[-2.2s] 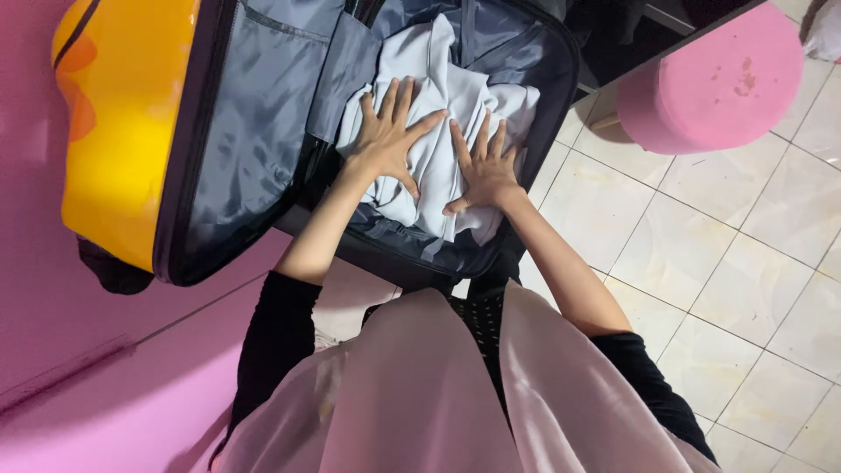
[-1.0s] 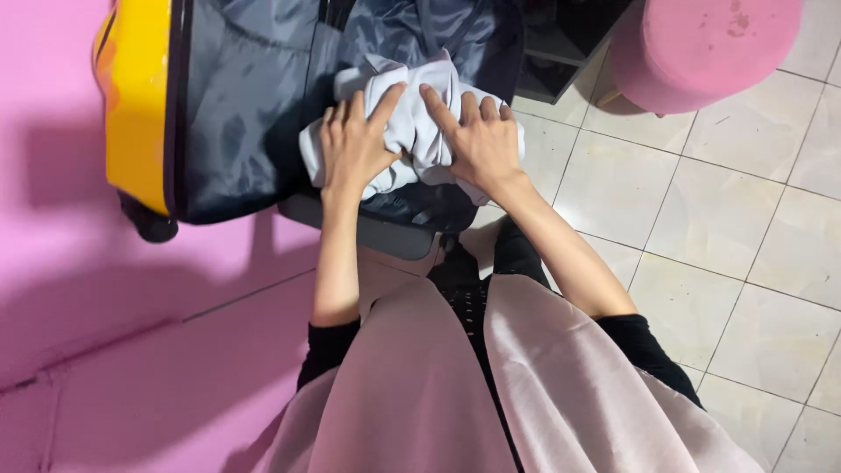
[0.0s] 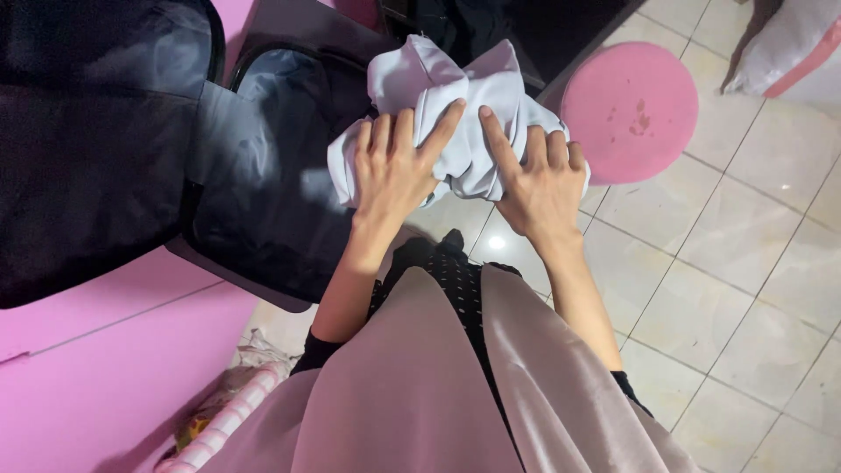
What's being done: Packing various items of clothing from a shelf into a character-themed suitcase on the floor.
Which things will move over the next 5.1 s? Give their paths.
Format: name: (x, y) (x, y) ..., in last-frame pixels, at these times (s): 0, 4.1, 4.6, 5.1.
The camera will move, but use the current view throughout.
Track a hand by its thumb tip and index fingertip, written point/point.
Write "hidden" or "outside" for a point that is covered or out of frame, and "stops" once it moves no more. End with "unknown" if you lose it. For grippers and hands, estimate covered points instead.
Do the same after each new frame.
light gray shirt: (456, 125) outside outside outside
right hand: (512, 174)/(484, 107) outside outside outside

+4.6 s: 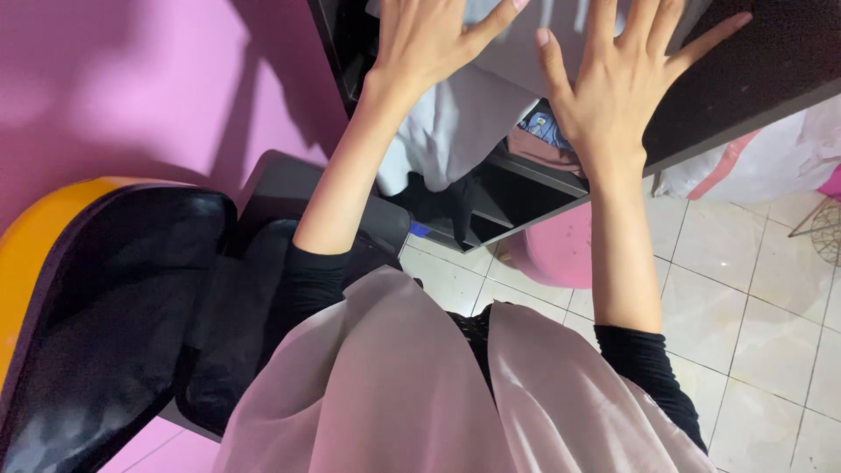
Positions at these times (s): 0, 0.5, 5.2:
light gray shirt: (480, 81) (480, 81) (512, 88)
right hand: (542, 30)/outside (491, 138)/(553, 59) (579, 96)/(563, 68)

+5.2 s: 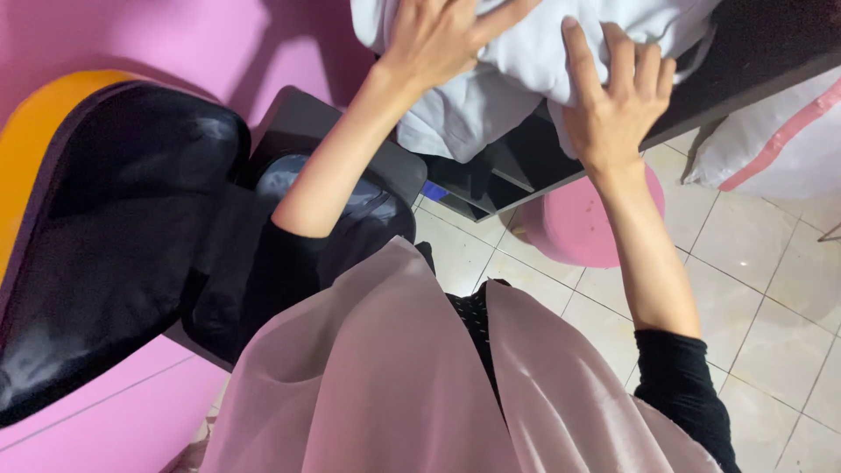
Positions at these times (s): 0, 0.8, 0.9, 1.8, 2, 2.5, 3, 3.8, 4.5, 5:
light gray shirt: (519, 53) (460, 233) (458, 237) (444, 145) stops
yellow tiger suitcase: (204, 243) (204, 243) (204, 243) (204, 243) (204, 243) (204, 243) (119, 339) (206, 315) (198, 315) (212, 309)
left hand: (466, 17)/outside (436, 245)/(469, 241) (436, 246)/(469, 240) (452, 250)/(453, 152) (438, 276)/(441, 194) (236, 290)/(130, 230) (129, 287)/outside (298, 356)/(244, 299) (283, 321)/(245, 288) (287, 347)/(199, 334)
right hand: (591, 67)/(576, 32) (509, 290)/(490, 259) (502, 292)/(488, 261) (464, 223)/(524, 173) (448, 252)/(496, 203) (243, 266)/(237, 181) (57, 233)/(24, 178) (310, 258)/(314, 214) (233, 258)/(206, 232) (301, 238)/(298, 190)

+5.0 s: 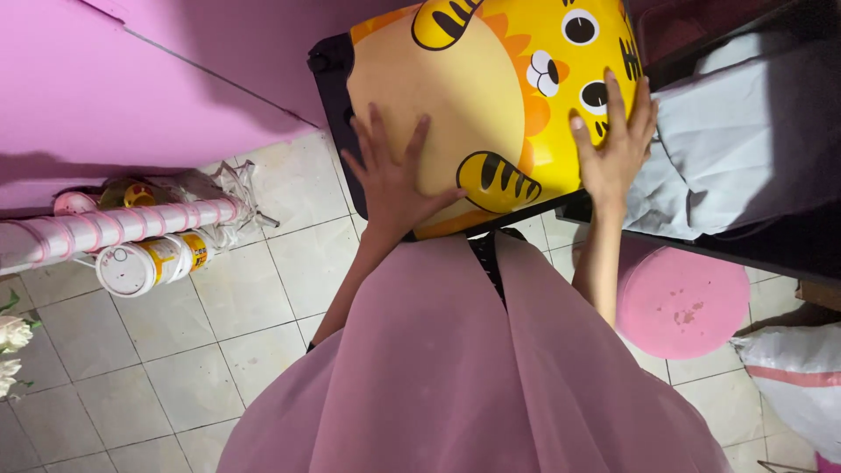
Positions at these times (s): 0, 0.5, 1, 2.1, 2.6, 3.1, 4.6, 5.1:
yellow tiger suitcase: (484, 108) (485, 109) (501, 103) (498, 102) (504, 83) (516, 92) (527, 109) (537, 105)
left hand: (470, 195)/(429, 119) (457, 190)/(412, 114) (445, 161)/(415, 73) (483, 142)/(443, 71) (542, 155)/(556, 92) (540, 143)/(565, 74) (541, 165)/(578, 96) (548, 164)/(579, 96)
right hand: (567, 120)/(607, 79) (579, 115)/(615, 77) (578, 120)/(618, 87) (618, 83)/(641, 51) (569, 81)/(592, 43) (608, 83)/(633, 50) (623, 125)/(655, 112) (655, 147)/(681, 128)

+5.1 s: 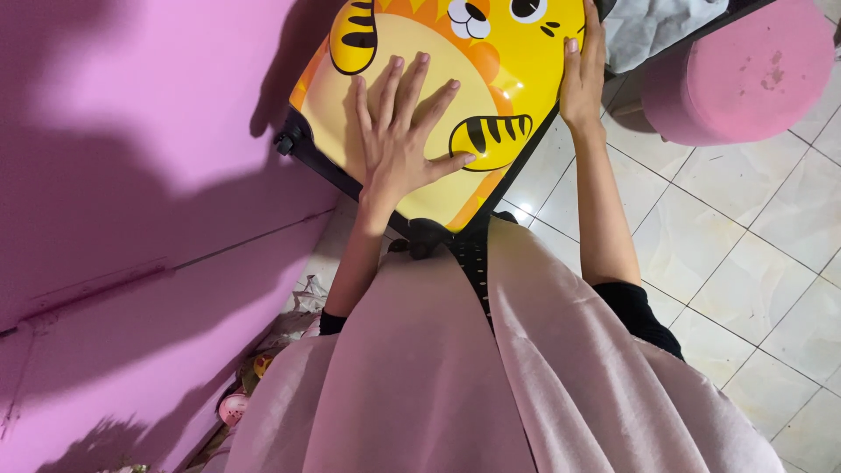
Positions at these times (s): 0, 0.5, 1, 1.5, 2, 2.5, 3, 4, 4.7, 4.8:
yellow tiger suitcase: (440, 95) (441, 95) (432, 92) (429, 82) (433, 97) (447, 92) (445, 84) (465, 109) (470, 101) (461, 101)
left hand: (477, 154)/(456, 80) (488, 148)/(466, 71) (532, 143)/(533, 46) (539, 150)/(545, 52) (539, 149)/(546, 56) (541, 132)/(541, 39) (518, 161)/(540, 95) (522, 132)/(541, 79) (458, 149)/(483, 51) (434, 118)/(446, 32)
right hand: (574, 43)/(588, 3) (576, 32)/outside (565, 88)/(555, 61) (546, 95)/(515, 70) (542, 108)/(514, 90) (562, 107)/(588, 75) (545, 89)/(577, 51) (505, 202)/(514, 192) (508, 221)/(511, 211) (508, 222)/(508, 208)

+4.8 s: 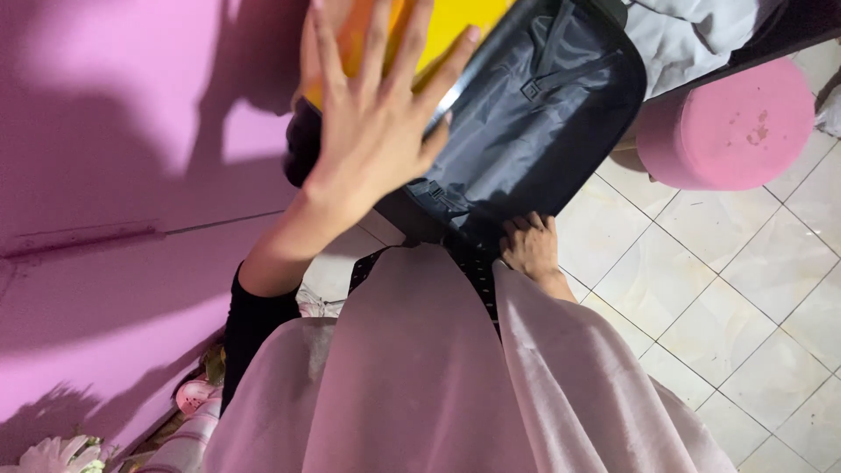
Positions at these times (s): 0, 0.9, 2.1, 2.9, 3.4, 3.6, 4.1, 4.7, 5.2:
yellow tiger suitcase: (467, 112) (415, 52) stops
left hand: (444, 128)/(467, 39) (415, 86)/(424, 26) (474, 166)/(450, 83) (472, 98)/(459, 65) (485, 102)/(458, 65) (490, 107)/(458, 66) (476, 94)/(464, 62) (489, 88)/(464, 57) (616, 52)/outside
right hand: (504, 238)/(505, 224) (481, 219)/(497, 178) (472, 106)/(481, 41) (474, 92)/(483, 38) (475, 85)/(485, 39) (475, 82)/(483, 38) (478, 85)/(488, 38) (489, 84)/(502, 34) (625, 76)/(691, 20)

